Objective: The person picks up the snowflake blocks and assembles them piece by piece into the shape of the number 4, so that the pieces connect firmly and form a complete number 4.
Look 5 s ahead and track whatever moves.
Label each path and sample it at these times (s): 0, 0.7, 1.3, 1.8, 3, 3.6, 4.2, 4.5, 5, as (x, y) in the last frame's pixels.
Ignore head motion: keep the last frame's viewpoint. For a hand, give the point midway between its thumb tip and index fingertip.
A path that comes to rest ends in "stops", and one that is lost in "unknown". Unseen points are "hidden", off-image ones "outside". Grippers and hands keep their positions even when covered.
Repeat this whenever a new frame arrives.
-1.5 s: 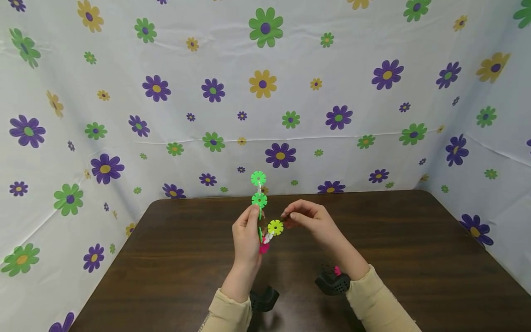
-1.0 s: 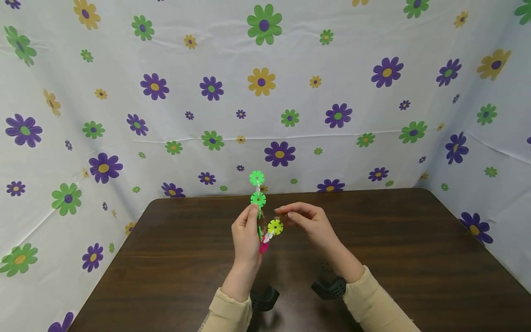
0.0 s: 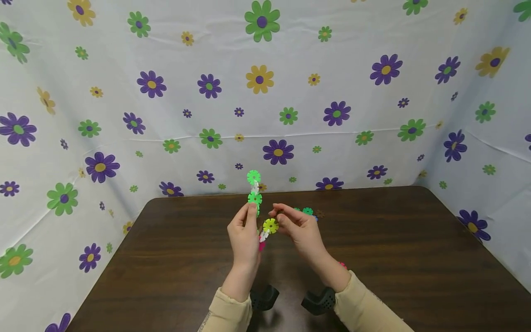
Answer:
right hand: (276, 211) (275, 212) (276, 210) (274, 213) (274, 212) (307, 216) (340, 264) (338, 269) (342, 274)

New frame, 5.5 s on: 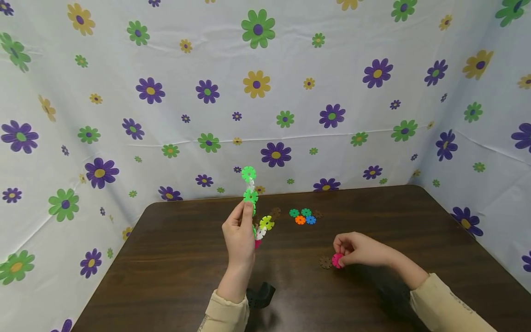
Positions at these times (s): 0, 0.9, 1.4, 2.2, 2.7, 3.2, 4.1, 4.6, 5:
pink snowflake block: (338, 260) (293, 197) (288, 199) (281, 205) (278, 206) stops
right hand: (339, 261) (294, 196) (291, 201) (280, 206) (277, 207) (279, 204) (321, 252) (324, 263) (325, 264)

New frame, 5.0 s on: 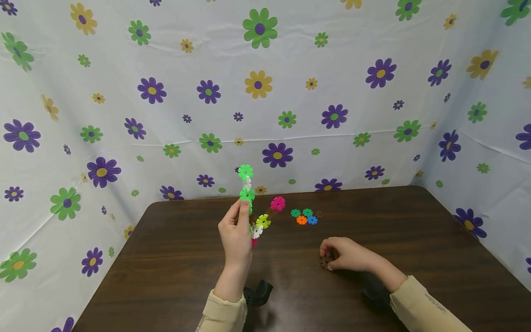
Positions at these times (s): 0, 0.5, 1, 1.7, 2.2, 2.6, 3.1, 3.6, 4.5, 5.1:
multicolored snowflake block assembly: (255, 212) (255, 212) (257, 213) (264, 215) (268, 217) (266, 216) (263, 216) (260, 216) (265, 220) (276, 206)
brown snowflake block: (270, 213) (271, 212) (273, 214) (279, 216) (282, 218) (281, 218) (278, 217) (276, 217) (279, 225) (287, 211)
pink snowflake block: (278, 204) (278, 204) (280, 205) (287, 208) (290, 210) (288, 210) (285, 208) (284, 209) (287, 219) (295, 207)
brown snowflake block: (326, 262) (318, 230) (303, 195) (300, 199) (297, 201) (295, 201) (292, 200) (289, 201) hidden hidden
left hand: (247, 200) (247, 199) (250, 200) (259, 202) (264, 204) (262, 204) (257, 203) (253, 201) (259, 208) (264, 207)
right hand: (326, 265) (315, 236) (304, 195) (299, 194) (297, 198) (294, 192) (291, 192) (288, 196) (286, 217) (296, 203)

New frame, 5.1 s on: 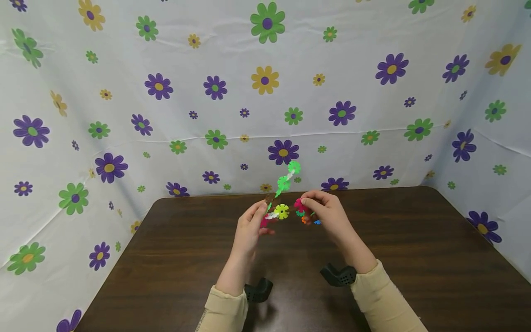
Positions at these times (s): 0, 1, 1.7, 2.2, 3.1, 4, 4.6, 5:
multicolored snowflake block assembly: (280, 204) (274, 206) (272, 207) (267, 204) stops
brown snowflake block: (291, 209) hidden hidden (278, 211) stops
pink snowflake block: (300, 206) (295, 210) (294, 211) (289, 209) stops
brown snowflake block: hidden hidden hidden hidden (327, 218) (311, 200) (308, 204) (306, 206)
left hand: (269, 205) (285, 211) (284, 213) (279, 210) stops
right hand: (301, 201) (295, 207) (295, 203) (319, 205) (327, 221) (315, 200) (311, 205) (309, 206)

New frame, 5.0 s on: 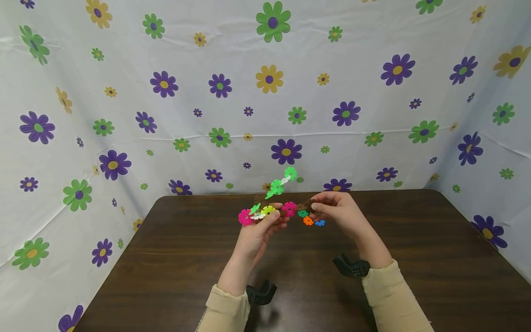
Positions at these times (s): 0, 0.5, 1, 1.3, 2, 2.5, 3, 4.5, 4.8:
blue snowflake block: (319, 222) (319, 222) (319, 222) (319, 222) (319, 222) (319, 222) (319, 222) (317, 225) (305, 229)
right hand: (311, 206) (309, 208) (311, 207) (310, 208) (311, 208) (313, 206) (319, 205) (317, 226) (305, 230)

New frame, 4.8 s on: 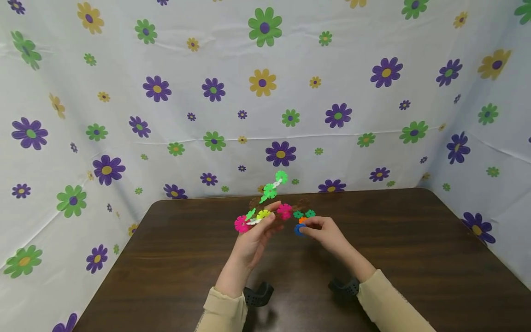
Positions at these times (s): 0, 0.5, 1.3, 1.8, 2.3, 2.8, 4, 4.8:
blue snowflake block: (300, 230) (287, 233) (291, 230) (291, 228) (290, 228) (291, 228) (290, 224) (292, 220)
right hand: (300, 231) (290, 237) (291, 232) (291, 232) (290, 232) (290, 232) (290, 224) (301, 218)

